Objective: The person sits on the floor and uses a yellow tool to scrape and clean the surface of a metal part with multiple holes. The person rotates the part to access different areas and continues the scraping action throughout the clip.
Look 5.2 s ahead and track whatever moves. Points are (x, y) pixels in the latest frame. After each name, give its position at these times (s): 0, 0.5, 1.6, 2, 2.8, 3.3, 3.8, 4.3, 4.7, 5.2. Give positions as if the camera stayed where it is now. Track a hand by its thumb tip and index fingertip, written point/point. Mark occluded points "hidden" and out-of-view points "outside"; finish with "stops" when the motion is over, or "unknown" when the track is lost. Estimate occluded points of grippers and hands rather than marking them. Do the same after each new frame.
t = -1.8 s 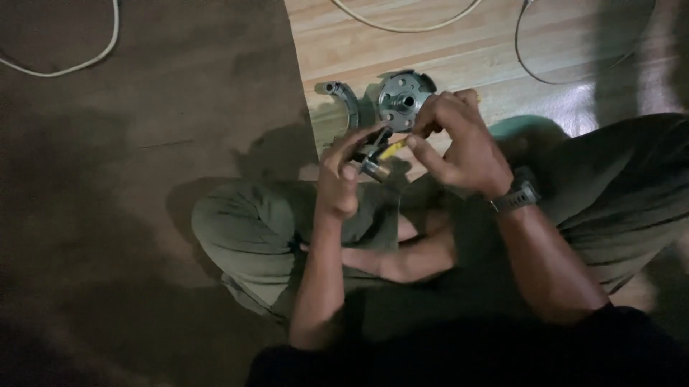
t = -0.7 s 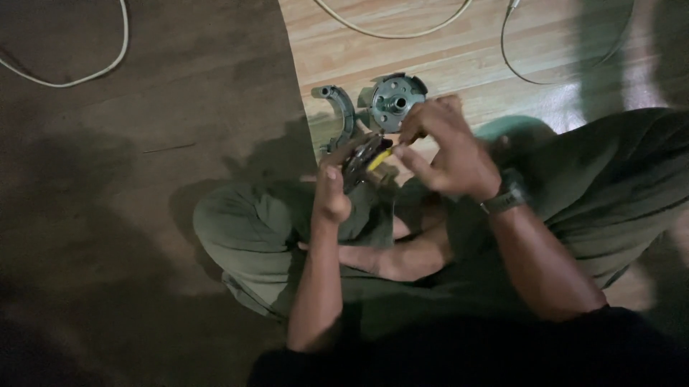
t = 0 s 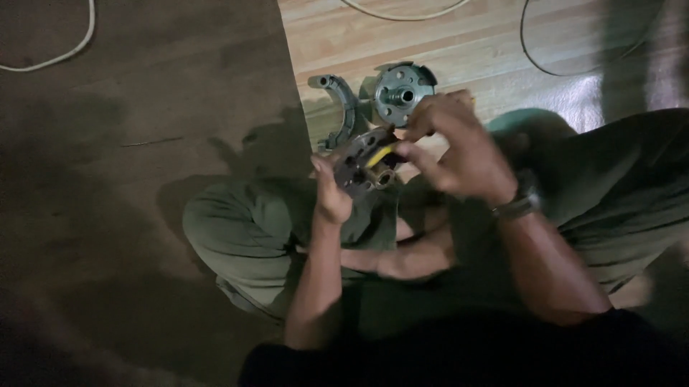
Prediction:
silver metal clutch hub with holes: (367, 161) (372, 158) (374, 160) (355, 140) (334, 144) (339, 145) (333, 141) (328, 143) (328, 144) (323, 148)
yellow-handled cleaning brush: (393, 147) (411, 136) (393, 143) (410, 158) (371, 177) (359, 180) (362, 176) (379, 170) (391, 164) (394, 156)
left hand: (318, 152)/(367, 172) (351, 168)/(338, 151) (317, 146)/(370, 118) (311, 124)/(343, 106) (291, 149)/(312, 130) (293, 152)/(305, 126) (288, 166)/(281, 138) (267, 169)/(318, 97) (272, 162)/(316, 96) (281, 153)/(309, 108)
right hand: (398, 151)/(412, 142) (417, 134)/(429, 133) (401, 141)/(414, 141) (416, 165)/(408, 146) (375, 186)/(377, 189) (366, 189)/(370, 194) (369, 178)/(372, 186) (387, 179)/(394, 184) (396, 169)/(401, 173) (399, 162)/(404, 166)

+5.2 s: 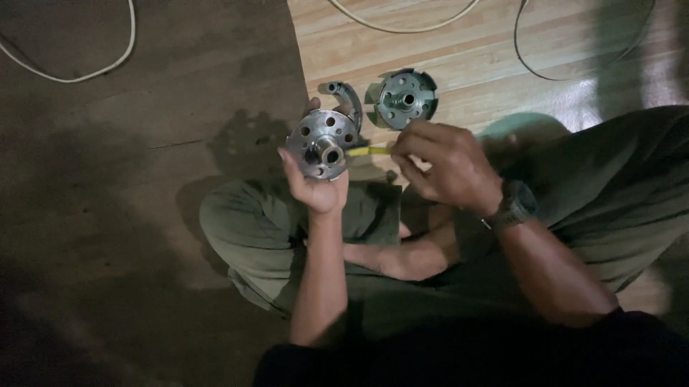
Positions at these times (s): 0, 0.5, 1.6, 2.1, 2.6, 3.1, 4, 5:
silver metal clutch hub with holes: (323, 145) (328, 138) (332, 143) (337, 138) (338, 135) (346, 141) (362, 137) (380, 152)
yellow-handled cleaning brush: (389, 152) (396, 133) (397, 148) (401, 132) (394, 133) (394, 131) (400, 125) (403, 133)
left hand: (284, 150)/(309, 108) (290, 144)/(317, 109) (285, 140)/(334, 105) (298, 140)/(323, 113) (326, 132)/(339, 126) (335, 134)/(348, 134) (356, 133)/(363, 137) (391, 147)/(383, 161)
right hand: (395, 157)/(399, 160) (401, 140)/(405, 143) (408, 150)/(411, 155) (408, 135)/(412, 141) (397, 142)/(400, 139) (396, 139)/(401, 139) (401, 131)/(408, 133) (409, 138)/(412, 139)

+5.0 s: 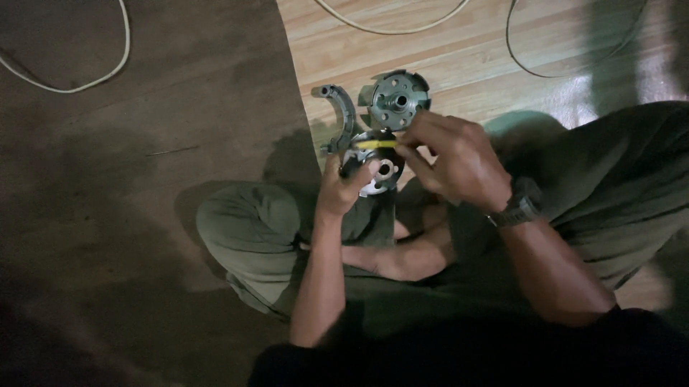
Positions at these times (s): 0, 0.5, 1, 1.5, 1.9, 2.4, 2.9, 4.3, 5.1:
yellow-handled cleaning brush: (395, 144) (408, 130) (397, 142) (410, 131) (414, 131) (393, 146) (407, 132) (403, 136) (399, 143)
left hand: (384, 157)/(377, 171) (400, 162)/(390, 147) (399, 167)/(398, 147) (398, 167)/(391, 147) (410, 163)/(385, 158) (402, 159)/(392, 157) (399, 165)/(388, 150) (402, 164)/(389, 166) (400, 165)/(396, 151)
right hand: (402, 148)/(404, 150) (414, 132)/(420, 133) (405, 144)/(411, 145) (417, 133)/(421, 134) (423, 132)/(427, 135) (400, 151)/(406, 150) (413, 136)/(416, 135) (411, 140)/(417, 139) (406, 146)/(410, 146)

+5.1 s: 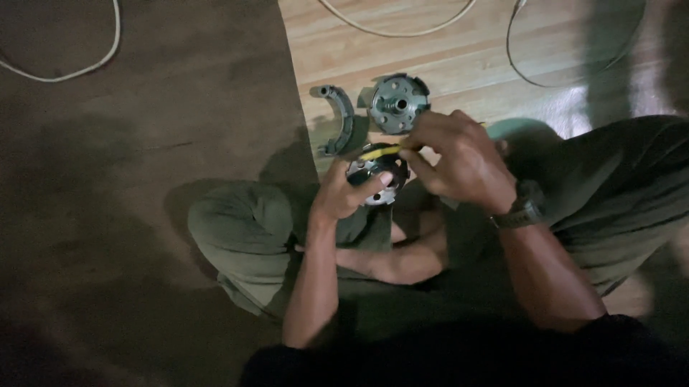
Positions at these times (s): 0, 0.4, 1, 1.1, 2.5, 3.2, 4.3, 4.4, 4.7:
silver metal clutch hub with holes: (378, 173) (376, 172) (375, 172) (377, 174) (372, 169) (368, 167) (360, 156) (361, 156) (352, 151)
yellow-handled cleaning brush: (398, 149) (393, 150) (403, 143) (395, 151) (401, 141) (391, 144) (396, 137) (400, 130) (410, 123)
left hand: (399, 172)/(395, 157) (396, 176)/(390, 162) (392, 175)/(390, 157) (397, 174)/(393, 150) (396, 165)/(378, 173) (383, 153)/(368, 165) (370, 159)/(366, 155) (370, 160)/(367, 162) (369, 154)/(363, 150)
right hand: (405, 153)/(410, 153) (400, 154)/(403, 156) (407, 147)/(410, 150) (402, 155)/(407, 158) (408, 144)/(411, 145) (399, 146)/(399, 148) (403, 139)/(404, 141) (406, 135)/(406, 138) (417, 122)/(417, 125)

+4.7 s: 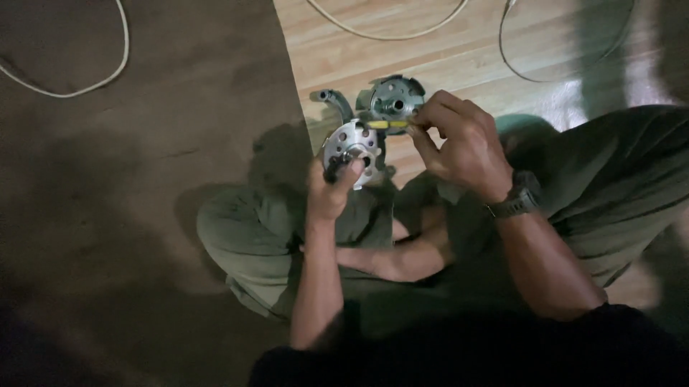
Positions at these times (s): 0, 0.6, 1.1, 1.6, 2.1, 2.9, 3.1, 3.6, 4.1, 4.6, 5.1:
silver metal clutch hub with holes: (351, 154) (350, 155) (357, 160) (347, 155) (334, 142) (343, 146) (351, 150) (329, 141) (333, 134) (334, 140) (341, 144)
yellow-handled cleaning brush: (406, 125) (401, 129) (400, 132) (406, 130) (402, 130) (399, 130) (392, 134) (389, 142) (386, 141) (374, 132) (374, 128)
left hand: (367, 156)/(362, 152) (368, 162)/(360, 151) (367, 163)/(361, 152) (358, 161)/(357, 158) (331, 143)/(333, 143) (354, 153)/(332, 120) (360, 162)/(340, 126) (346, 145)/(312, 123) (342, 140)/(305, 125) (347, 146)/(304, 130) (361, 152)/(320, 132)
right hand: (413, 123)/(413, 126) (407, 129)/(406, 132) (409, 133)/(407, 135) (412, 132)/(415, 133) (407, 136)/(408, 124) (399, 135)/(402, 133) (392, 137)/(397, 136) (392, 152)/(396, 145) (388, 147)/(378, 132) (385, 146)/(377, 140) (389, 142)/(376, 137)

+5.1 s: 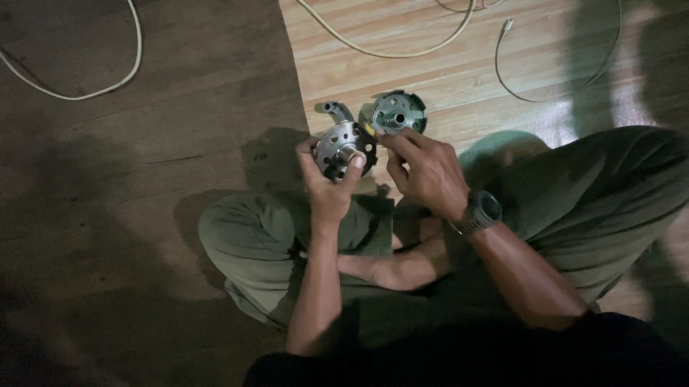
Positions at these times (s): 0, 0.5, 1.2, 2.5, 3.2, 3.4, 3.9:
yellow-handled cleaning brush: (378, 137) (378, 140) (378, 148) (375, 166) (378, 171) stops
left hand: (364, 160)/(324, 140) (360, 161)/(339, 141) (352, 156)/(327, 134) (346, 148)/(314, 132) (348, 149)/(319, 131) (352, 150)/(322, 130) (352, 150)/(325, 129)
right hand: (392, 150)/(379, 146) (395, 153)/(381, 146) (390, 160)/(380, 155) (372, 174)/(375, 170) (372, 182)/(376, 183) (371, 184)/(375, 182) (376, 179)/(386, 182)

